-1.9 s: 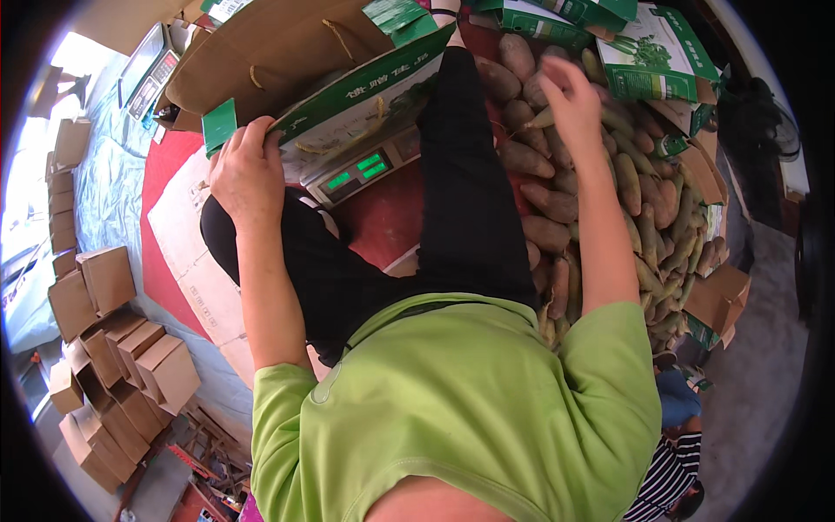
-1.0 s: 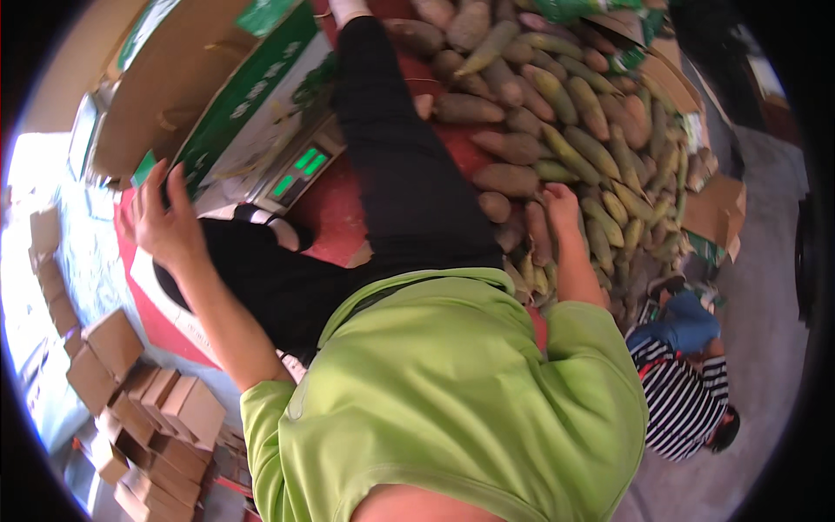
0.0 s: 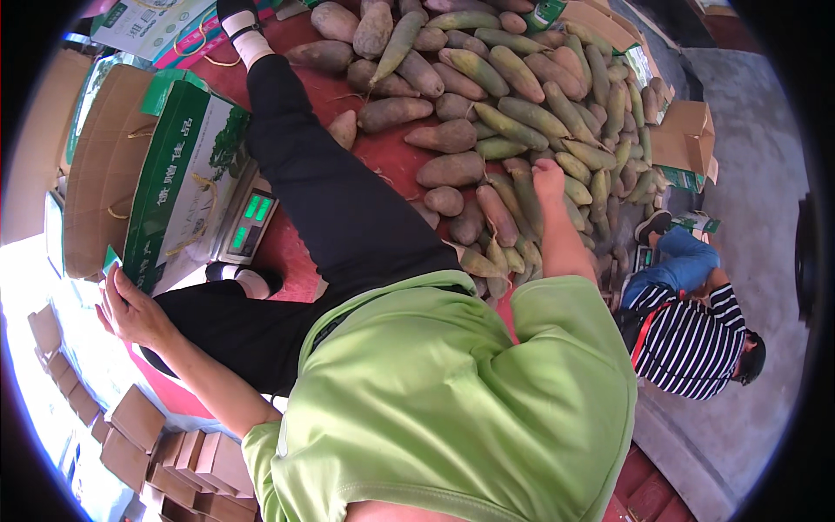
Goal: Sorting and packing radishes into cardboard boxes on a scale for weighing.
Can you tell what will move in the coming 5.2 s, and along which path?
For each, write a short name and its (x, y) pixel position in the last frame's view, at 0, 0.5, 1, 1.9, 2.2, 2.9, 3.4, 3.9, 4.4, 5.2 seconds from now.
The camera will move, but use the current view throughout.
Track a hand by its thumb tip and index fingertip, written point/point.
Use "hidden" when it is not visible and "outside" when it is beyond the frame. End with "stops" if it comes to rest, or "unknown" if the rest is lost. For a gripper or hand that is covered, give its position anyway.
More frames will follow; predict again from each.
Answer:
green and white cardboard gift box: (157, 176) (153, 179) (144, 198) (102, 216) (97, 230) (96, 233) (167, 162) (154, 174) (156, 175) (193, 395)
long green radish: (511, 125) (511, 125) (511, 125) (509, 105) outside (157, 169) stops
left hand: (117, 270)/(114, 264) (114, 282)/(115, 273) (119, 271)/(121, 267) (127, 273)/(124, 273) (141, 275)/(134, 279) (142, 274)/(132, 278) (95, 327)/(90, 316) (138, 259)/(140, 260) (123, 281)/(136, 265) (228, 447)/(225, 424)
right hand: (534, 167)/(537, 162) (536, 144)/(550, 143) (534, 137)/(543, 138) (524, 102)/(539, 92) (499, 1)/outside (149, 73)/(154, 58) (230, 52)/(232, 52) (211, 55)/(214, 57) (212, 46)/(211, 54) (150, 341)/(150, 314)

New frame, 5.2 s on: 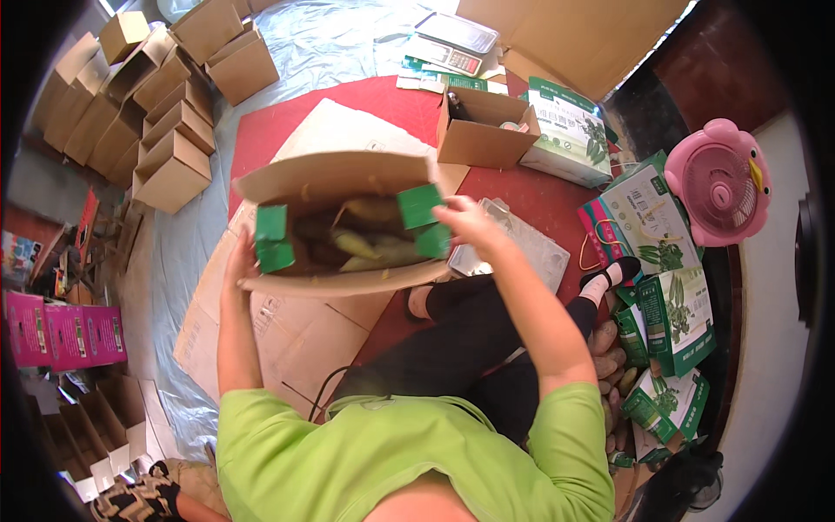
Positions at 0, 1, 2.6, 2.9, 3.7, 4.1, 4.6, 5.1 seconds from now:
green and white cardboard gift box: (346, 228) (288, 300) hidden hidden hidden hidden hidden hidden
left hand: (241, 227)/(266, 227) (175, 229)/(178, 221) (340, 291)/(346, 284) (388, 255)/(387, 255) (518, 234)/(522, 225) (516, 235)/(520, 225) (502, 221)/(506, 214) (503, 227)/(507, 219)
right hand: (433, 208)/(442, 202) (578, 237)/(577, 227) (512, 407)/(513, 405) (538, 411)/(540, 407) (647, 429)/(651, 436) stops

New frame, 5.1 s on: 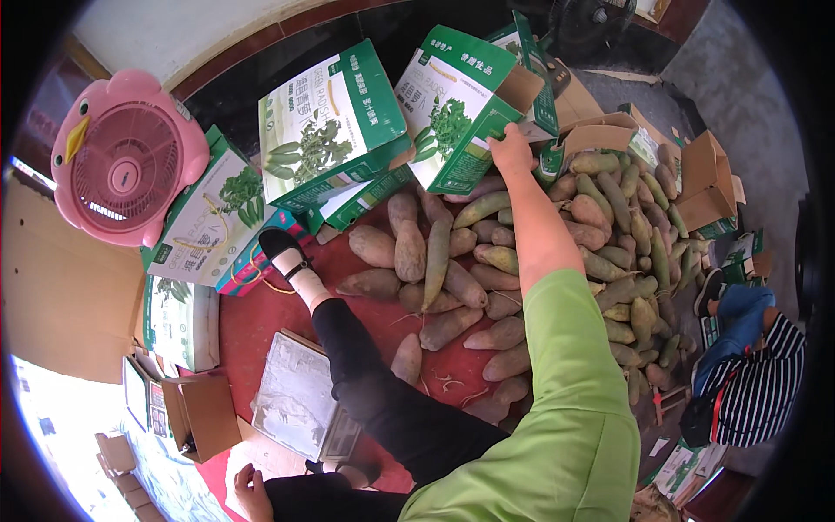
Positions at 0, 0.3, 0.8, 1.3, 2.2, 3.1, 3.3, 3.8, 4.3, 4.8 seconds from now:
green and white cardboard gift box: (463, 110) (462, 108) (480, 134) (518, 240) (502, 253) (486, 213) (462, 212) (217, 321) (234, 436) (229, 431)
left hand: (256, 475)/(250, 467) (257, 474)/(249, 465) (256, 477)/(248, 470) (257, 480)/(249, 471) (258, 487)/(249, 478) (257, 485)/(249, 476) (258, 486)/(249, 477) (218, 495)/(174, 490) (241, 510)/(237, 505) (253, 501)/(246, 491)
right hand: (491, 140)/(508, 131) (485, 151)/(498, 141) (504, 200)/(516, 187) (572, 300)/(576, 290) (588, 311)/(598, 301) (551, 277)/(560, 263) (560, 300)/(566, 291) (376, 351)/(355, 359) (266, 368)/(241, 364) (276, 372)/(251, 349)

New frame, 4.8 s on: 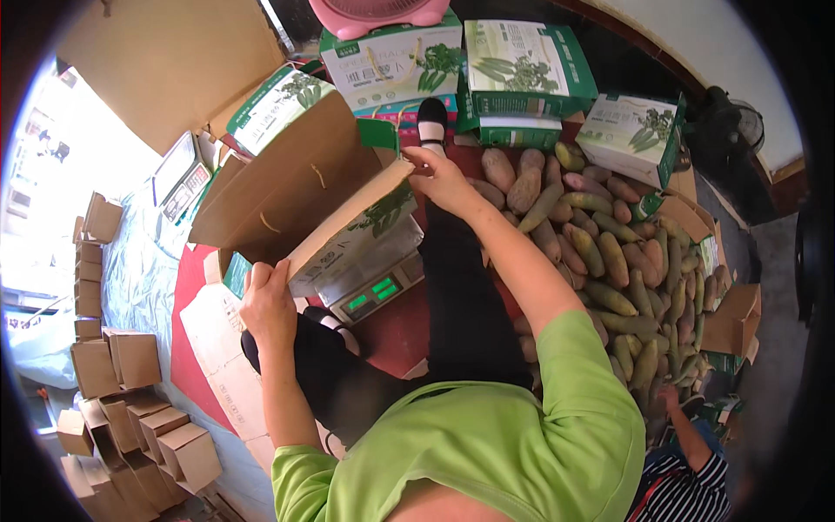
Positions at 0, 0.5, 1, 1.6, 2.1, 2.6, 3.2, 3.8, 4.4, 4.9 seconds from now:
green and white cardboard gift box: (313, 202) (335, 207) (343, 214) (342, 212) (335, 209) (318, 214) (315, 211) (335, 210) (342, 212) (343, 213)
thick green radish: hidden (605, 362) (605, 362) (605, 362) (559, 301) (445, 168) (337, 199) hidden hidden hidden
left hand: (279, 279)/(285, 263) (290, 278)/(299, 257) (289, 272)/(292, 257) (292, 278)/(300, 255) (301, 280)/(309, 259) (297, 282)/(304, 263) (297, 282)/(304, 263) (293, 282)/(304, 260) (290, 278)/(299, 254) (289, 277)/(299, 252)
right hand: (410, 178)/(405, 148) (521, 304)/(520, 296) (540, 340)/(540, 330) (566, 352)/(586, 344) (550, 313)/(566, 293) (469, 159)/(504, 104) (342, 202)/(324, 189) (414, 166)/(418, 152) (526, 333)/(531, 330) (588, 309)/(597, 296)

